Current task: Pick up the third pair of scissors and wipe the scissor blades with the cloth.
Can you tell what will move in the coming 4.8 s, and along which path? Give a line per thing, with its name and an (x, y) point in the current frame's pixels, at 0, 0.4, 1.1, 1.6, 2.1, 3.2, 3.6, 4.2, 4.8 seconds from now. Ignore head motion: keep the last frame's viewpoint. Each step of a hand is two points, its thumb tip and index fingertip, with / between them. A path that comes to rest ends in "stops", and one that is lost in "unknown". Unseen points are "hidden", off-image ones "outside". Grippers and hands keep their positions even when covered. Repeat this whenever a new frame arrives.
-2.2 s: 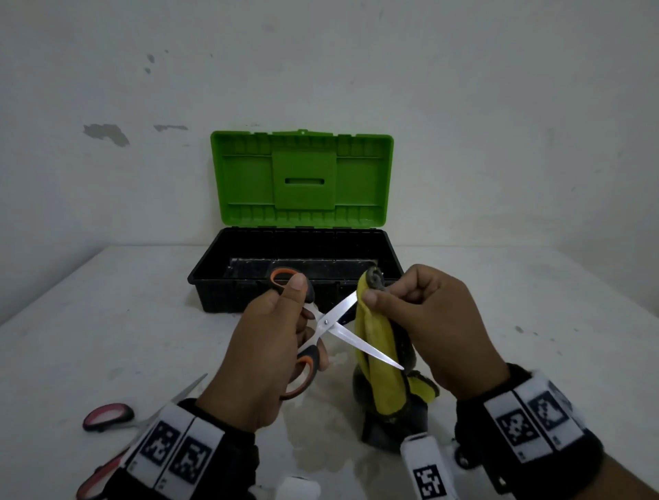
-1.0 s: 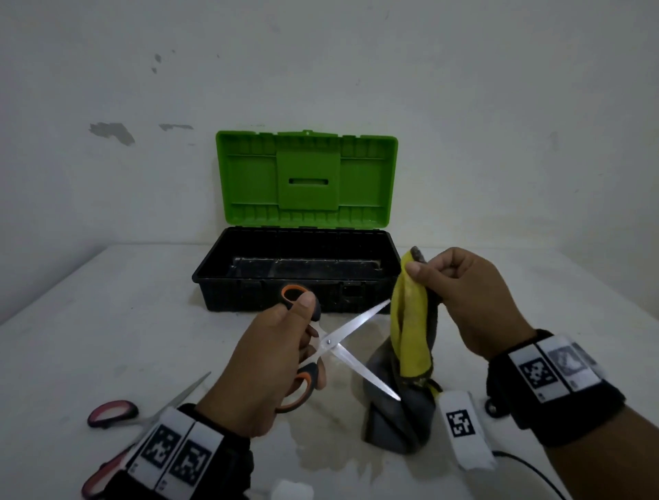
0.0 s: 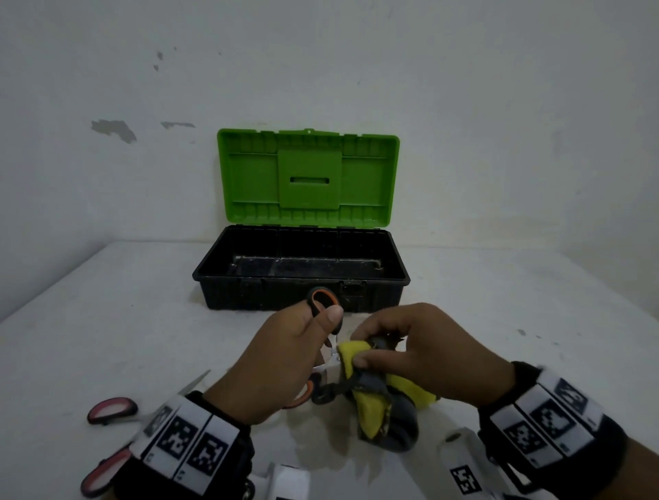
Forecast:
orange and grey handled scissors: (334, 361) (333, 363) (308, 335) (319, 327) (325, 335) (330, 323) (291, 307) (309, 285) (324, 298)
yellow and grey cloth: (379, 394) (378, 399) (405, 366) (347, 368) (358, 376) (373, 375) (402, 370) (386, 396) (407, 357)
left hand: (337, 306)/(327, 341) (335, 310)/(324, 345) (293, 284)/(293, 326) (294, 279)/(313, 314) (301, 292)/(317, 320) (293, 286)/(313, 316) (247, 276)/(272, 297) (270, 271)/(291, 289) (288, 310)/(294, 310)
right hand: (357, 360)/(354, 345) (351, 357)/(351, 361) (421, 297)/(416, 315) (342, 319)/(348, 324) (343, 335)/(360, 336) (362, 329)/(379, 329) (416, 316)/(430, 323) (360, 320)/(369, 325) (342, 323)/(340, 341)

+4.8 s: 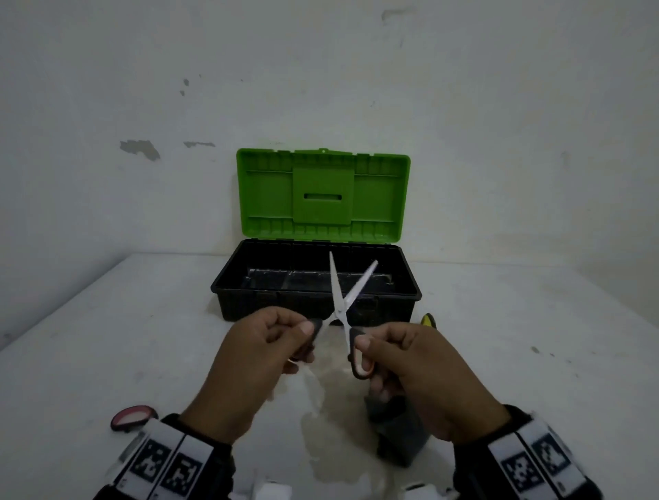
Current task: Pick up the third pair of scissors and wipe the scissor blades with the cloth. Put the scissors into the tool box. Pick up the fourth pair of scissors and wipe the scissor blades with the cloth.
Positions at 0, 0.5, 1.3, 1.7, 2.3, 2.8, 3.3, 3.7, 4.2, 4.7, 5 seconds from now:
orange and grey handled scissors: (341, 312) (325, 315) hidden hidden hidden hidden hidden hidden hidden hidden hidden
red and black handled scissors: (144, 421) (144, 421) (144, 421) (144, 421) (144, 421) (144, 421) hidden hidden hidden hidden (379, 380)
left hand: (307, 323)/(312, 323) (308, 338)/(308, 340) unknown
right hand: (359, 337)/(357, 354) (328, 344)/(329, 352) unknown

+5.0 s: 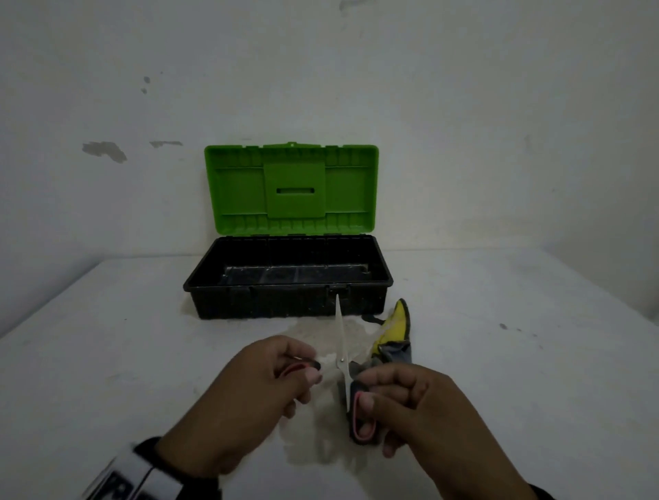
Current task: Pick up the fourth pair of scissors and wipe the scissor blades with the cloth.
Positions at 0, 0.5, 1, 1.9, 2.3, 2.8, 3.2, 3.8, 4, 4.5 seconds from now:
red and black handled scissors: (342, 362) (347, 342) (326, 335) (347, 322) (344, 329) stops
yellow and grey cloth: (391, 350) (391, 350) (386, 376) (390, 378) (372, 386) (368, 392) (370, 394) (374, 388) (375, 387) (381, 380)
left hand: (315, 369)/(318, 357) (366, 363)/(334, 365) (351, 352)/(310, 357) (367, 337)/(329, 337) (368, 346)/(329, 339) (367, 351)/(331, 344) (368, 354)/(330, 350) (365, 351)/(323, 350) stops
right hand: (361, 402)/(356, 388) (379, 377)/(372, 370) (399, 327)/(419, 342) (402, 332)/(400, 329) (366, 335)/(382, 332) (356, 329)/(356, 355) (357, 327)/(362, 353) (362, 314)/(373, 345) (365, 312)/(378, 345) (375, 303)/(391, 340)

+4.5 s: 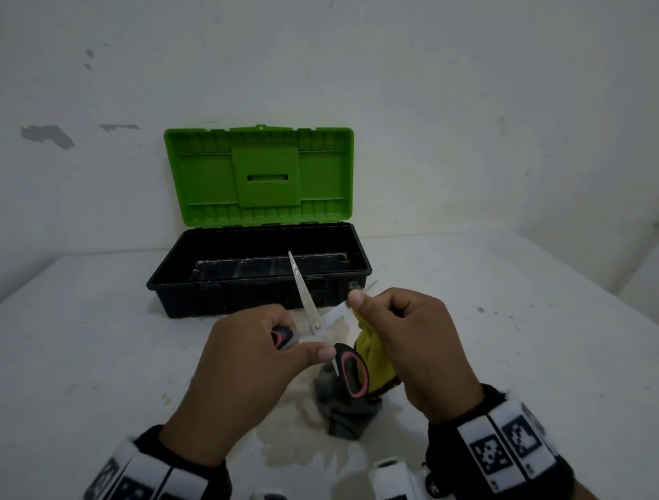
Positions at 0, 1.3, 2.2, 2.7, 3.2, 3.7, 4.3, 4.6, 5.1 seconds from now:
yellow and grey cloth: (360, 374) (356, 384) (367, 368) (371, 365) (382, 356) (355, 377) (358, 374) (362, 370) (363, 368)
left hand: (343, 349)/(296, 348) (345, 350)/(311, 356) (342, 351)/(307, 358) (345, 352)/(308, 359) (344, 347)/(304, 352) (348, 342)/(305, 347) (339, 347)/(294, 352) (340, 347)/(296, 349) (340, 341)/(296, 345)
right hand: (352, 294)/(370, 332) (344, 320)/(352, 342) (366, 287)/(378, 319) (375, 284)/(387, 320) (401, 262)/(410, 305) (343, 298)/(361, 339) (360, 282)/(382, 331) (363, 279)/(386, 327) (368, 274)/(389, 323)

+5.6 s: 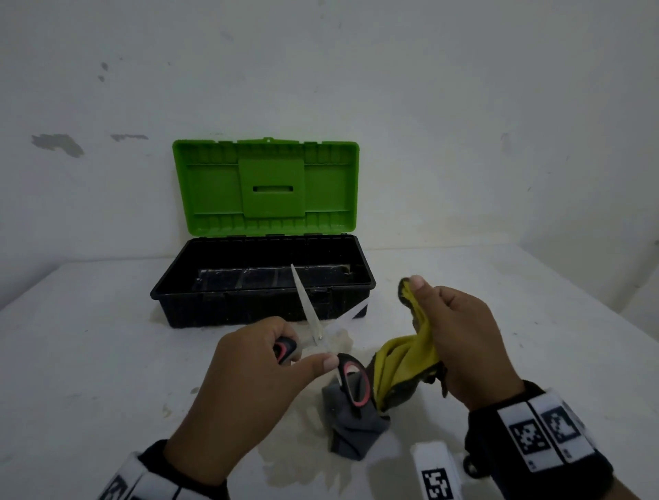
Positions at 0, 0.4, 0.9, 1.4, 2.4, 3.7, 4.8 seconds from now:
red and black handled scissors: (318, 337) (304, 341) (290, 362) (299, 363) (303, 350) (305, 351) (292, 353)
yellow and grey cloth: (390, 377) (394, 391) (356, 388) (354, 391) (341, 398) (346, 393) (344, 390)
left hand: (340, 359)/(300, 360) (268, 352)/(276, 349) (256, 337)/(272, 348) (257, 318)/(279, 327) (266, 300)/(289, 322) (264, 303)/(285, 327) (264, 300)/(275, 334)
right hand: (415, 276)/(425, 327) (419, 321)/(402, 318) (364, 331)/(360, 325) (361, 337)/(355, 334) (319, 328)/(332, 341) (325, 315)/(344, 332) (330, 315)/(349, 333)

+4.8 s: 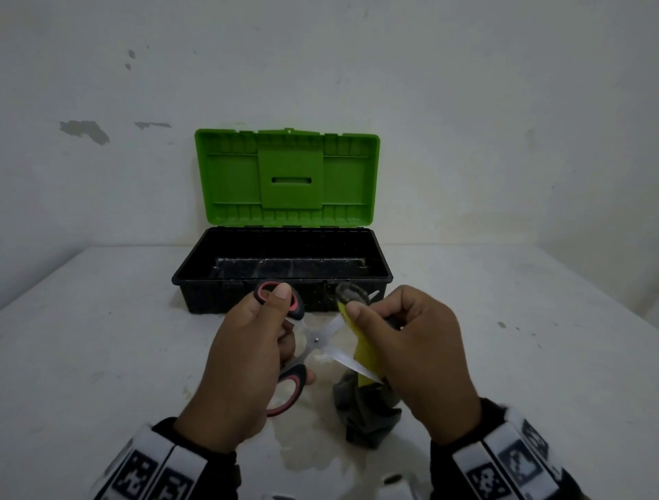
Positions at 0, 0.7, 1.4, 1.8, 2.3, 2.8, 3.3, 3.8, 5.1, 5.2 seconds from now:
red and black handled scissors: (316, 340) (319, 330) (319, 321) (320, 319) (319, 316) (319, 331) (318, 333) (314, 341) (314, 343) (313, 346)
yellow and grey cloth: (366, 378) (375, 371) (354, 389) (350, 390) (348, 391) (358, 379) (362, 373) (374, 362) (370, 375) (369, 377)
left hand: (288, 287)/(301, 320) (288, 279)/(305, 312) (281, 278)/(305, 303) (283, 275)/(301, 302) (290, 275)/(303, 300) (300, 291)/(309, 315) (305, 300)/(310, 320) (294, 303)/(302, 325) (287, 292)/(303, 314) (288, 295)/(303, 318)
right hand: (353, 304)/(371, 323) (373, 294)/(391, 310) (330, 327)/(348, 341) (322, 324)/(341, 338) (325, 314)/(340, 331) (339, 294)/(353, 318) (346, 287)/(357, 318) (375, 271)/(384, 301) (358, 312)/(373, 324) (351, 319)/(366, 331)

